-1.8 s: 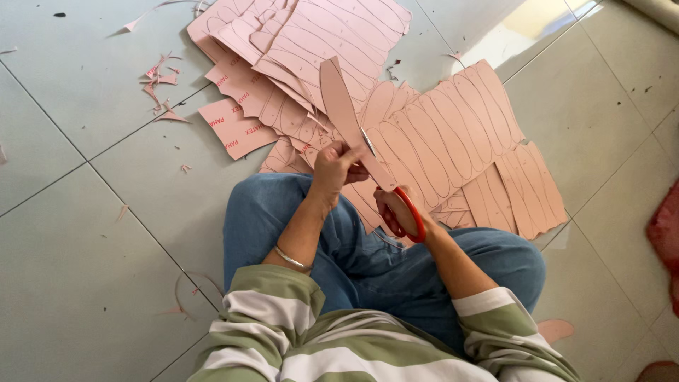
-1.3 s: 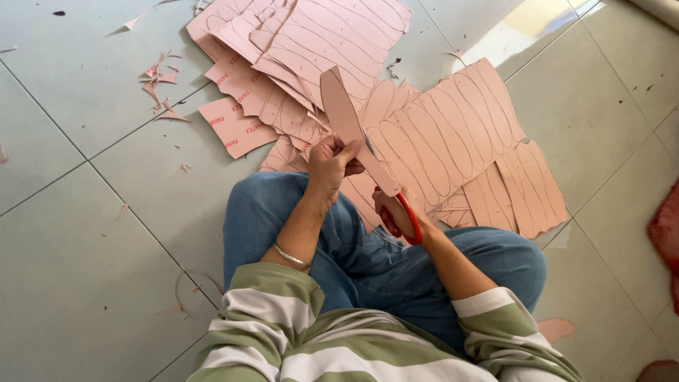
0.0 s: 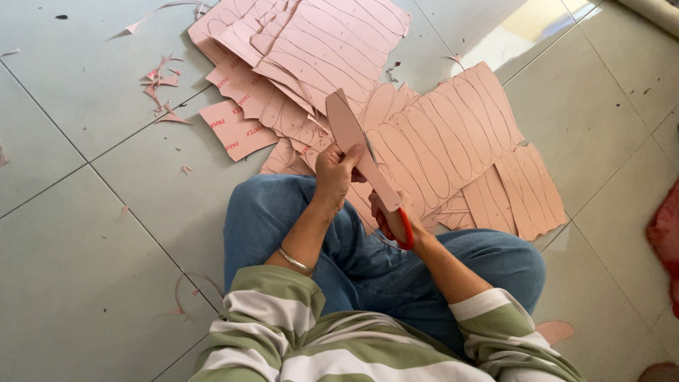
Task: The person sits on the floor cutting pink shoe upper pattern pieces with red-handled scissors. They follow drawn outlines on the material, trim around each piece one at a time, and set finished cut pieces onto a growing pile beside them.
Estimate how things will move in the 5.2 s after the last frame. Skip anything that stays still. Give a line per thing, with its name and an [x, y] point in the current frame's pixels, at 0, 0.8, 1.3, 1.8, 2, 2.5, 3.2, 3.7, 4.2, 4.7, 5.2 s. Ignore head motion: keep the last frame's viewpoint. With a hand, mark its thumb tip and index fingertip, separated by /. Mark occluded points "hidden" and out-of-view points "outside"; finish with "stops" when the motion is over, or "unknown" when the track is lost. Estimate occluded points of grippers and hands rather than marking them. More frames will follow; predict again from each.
red-handled scissors: [390, 206] [390, 208] [392, 209] [390, 192] [391, 192] [393, 189] [396, 182] [398, 181] [404, 177] [408, 169] [419, 162]
narrow pink pattern piece: [358, 150] [361, 161] [365, 167] [371, 178] [372, 177] [375, 184] [377, 189] [377, 194] [377, 199] [353, 154] [350, 150]
left hand: [358, 145]/[363, 149] [350, 134]/[352, 152] [357, 142]/[360, 151] [365, 150]/[371, 156] [365, 151]/[372, 154] [371, 155]/[376, 161] [376, 163]/[380, 170] [379, 165]/[384, 172] [383, 166]/[385, 173] [332, 132]/[342, 136] [317, 125]/[325, 125]
right hand: [375, 196]/[378, 211] [375, 192]/[374, 212] [375, 196]/[374, 211] [376, 194]/[376, 211] [375, 194]/[375, 211] [375, 193]/[376, 212] [390, 186]/[391, 207] [393, 181]/[392, 205] [396, 175]/[397, 200] [387, 182]/[392, 190] [401, 177]/[392, 182]

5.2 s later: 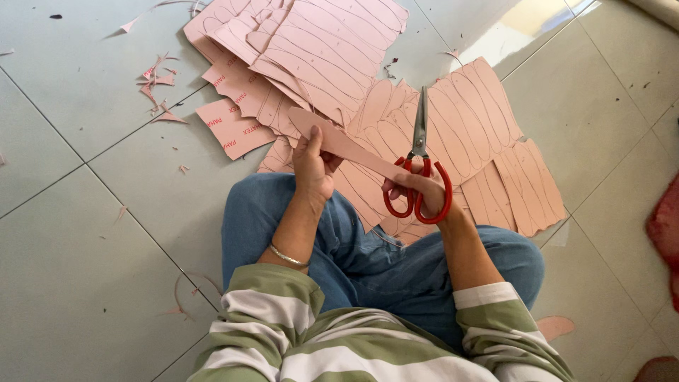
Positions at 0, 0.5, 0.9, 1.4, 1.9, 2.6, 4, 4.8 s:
red-handled scissors: [418, 159] [419, 171] [396, 170] [418, 156] [470, 146] [401, 165] [397, 175] [386, 173]
narrow pink pattern piece: [348, 147] [351, 158] [336, 165] [365, 167] [397, 136] [308, 149] [297, 143] [319, 169]
left hand: [315, 123]/[323, 123] [325, 125]/[332, 123] [321, 119]/[336, 129] [370, 148]/[375, 155] [412, 192]/[401, 189] [345, 136]/[357, 136] [352, 142]/[359, 140] [351, 143]/[362, 135]
right hand: [399, 175]/[390, 179] [394, 193]/[388, 194] [381, 185]/[382, 188] [406, 162]/[393, 160] [442, 143]/[439, 142] [401, 164]/[379, 177] [405, 171]/[385, 192] [390, 170]/[368, 190]

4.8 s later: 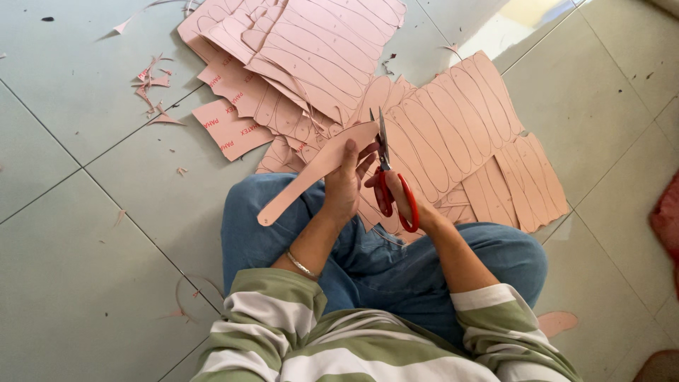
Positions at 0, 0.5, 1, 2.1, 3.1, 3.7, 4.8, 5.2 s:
red-handled scissors: [386, 171] [384, 171] [386, 172] [514, 140] [625, 320] [465, 134] [383, 177] [384, 179]
narrow pink pattern piece: [318, 169] [324, 176] [327, 179] [420, 146] [557, 316] stops
pink sheet with three outlines: [364, 191] [364, 191] [364, 191] [364, 191] [415, 140] [413, 87] [338, 65] [348, 72]
left hand: [350, 141]/[361, 133] [350, 147]/[363, 141] [354, 148]/[371, 143] [346, 134]/[353, 136] [375, 173]/[390, 162] [361, 157]/[341, 107] [359, 135]/[348, 121] [363, 139]/[350, 123]
right hand: [390, 168]/[369, 188] [391, 170]/[381, 201] [394, 165]/[376, 196] [481, 149]/[484, 150] [642, 299]/[614, 295] [434, 149]/[437, 142] [377, 187]/[374, 188] [382, 182]/[375, 190]

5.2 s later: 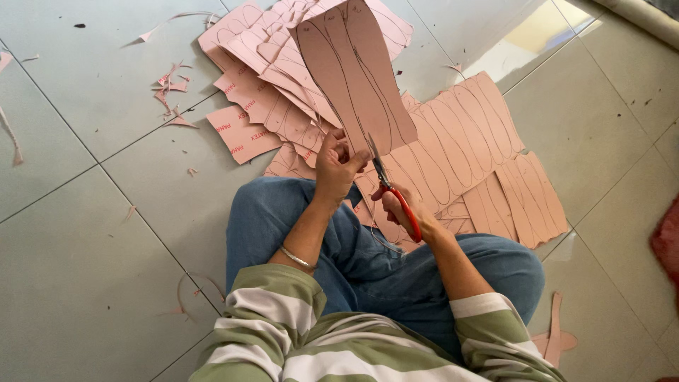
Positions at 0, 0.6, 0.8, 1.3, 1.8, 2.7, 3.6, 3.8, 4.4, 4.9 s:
red-handled scissors: [386, 189] [388, 190] [389, 190] [391, 191] [392, 191] [394, 196] [394, 195] [394, 197] [397, 199] [401, 201]
pink sheet with three outlines: [355, 82] [347, 85] [347, 83] [354, 91] [342, 97] [349, 102] [350, 110] [351, 112] [355, 118] [363, 124]
left hand: [367, 150]/[355, 133] [359, 144]/[362, 146] [359, 144]/[363, 144] [370, 155]/[372, 159] [349, 138]/[350, 161] [358, 149]/[359, 170] [352, 144]/[353, 165] [352, 145]/[355, 165] [356, 149]/[358, 173] [365, 153]/[366, 178]
right hand: [384, 192]/[377, 200] [379, 188]/[385, 210] [379, 189]/[389, 211] [381, 197]/[388, 211] [383, 200]/[393, 212] [382, 205]/[392, 215] [381, 202]/[395, 216] [382, 205]/[391, 217] [382, 205]/[390, 216] [386, 209]/[391, 218]

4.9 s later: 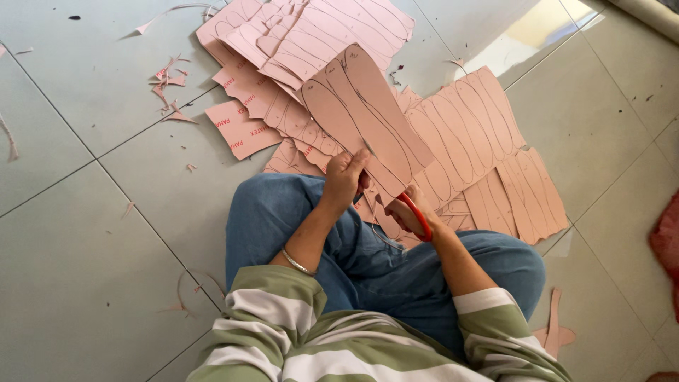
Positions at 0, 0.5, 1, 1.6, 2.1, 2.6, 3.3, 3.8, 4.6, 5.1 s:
red-handled scissors: [401, 197] [401, 206] [404, 212] [410, 215] [412, 222] [415, 223] [418, 223] [411, 196] [396, 195] [400, 193]
pink sheet with three outlines: [364, 120] [368, 130] [374, 137] [371, 139] [382, 146] [380, 145] [383, 144] [301, 102] [364, 143] [370, 144]
left hand: [365, 149]/[366, 175] [356, 144]/[358, 168] [362, 150]/[366, 170] [354, 146]/[354, 175] [367, 154]/[372, 168] [355, 152]/[362, 173] [359, 150]/[363, 174] [286, 117]/[299, 126] [346, 138]/[346, 159] [357, 145]/[354, 167]
right hand: [387, 205]/[391, 214] [382, 204]/[387, 218] [375, 196]/[375, 214] [380, 196]/[381, 214] [384, 204]/[391, 218] [383, 205]/[393, 217] [380, 202]/[391, 215] [403, 207]/[405, 208] [404, 190]/[395, 221] [406, 182]/[391, 199]

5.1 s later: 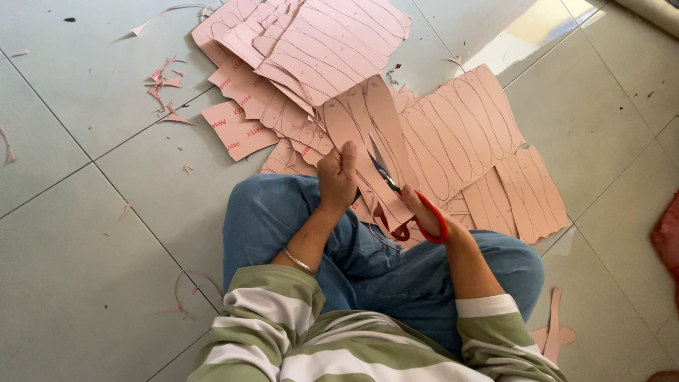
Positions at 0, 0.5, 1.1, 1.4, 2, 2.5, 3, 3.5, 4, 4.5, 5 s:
pink sheet with three outlines: [368, 143] [379, 152] [378, 153] [377, 152] [384, 159] [387, 163] [381, 163] [382, 165] [388, 172] stops
left hand: [355, 145]/[352, 167] [357, 147]/[361, 158] [355, 145]/[356, 170] [357, 145]/[360, 168] [369, 151]/[368, 171] [373, 155]/[372, 174] [359, 146]/[357, 162] [357, 146]/[355, 164] [366, 152]/[363, 170] [371, 157]/[368, 173] [369, 157]/[368, 173]
right hand: [405, 181]/[390, 199] [394, 188]/[404, 212] [394, 191]/[411, 213] [394, 194]/[410, 214] [396, 193]/[408, 211] [394, 193]/[406, 211] [389, 198]/[403, 213] [393, 199]/[401, 217] [399, 195]/[401, 213] stops

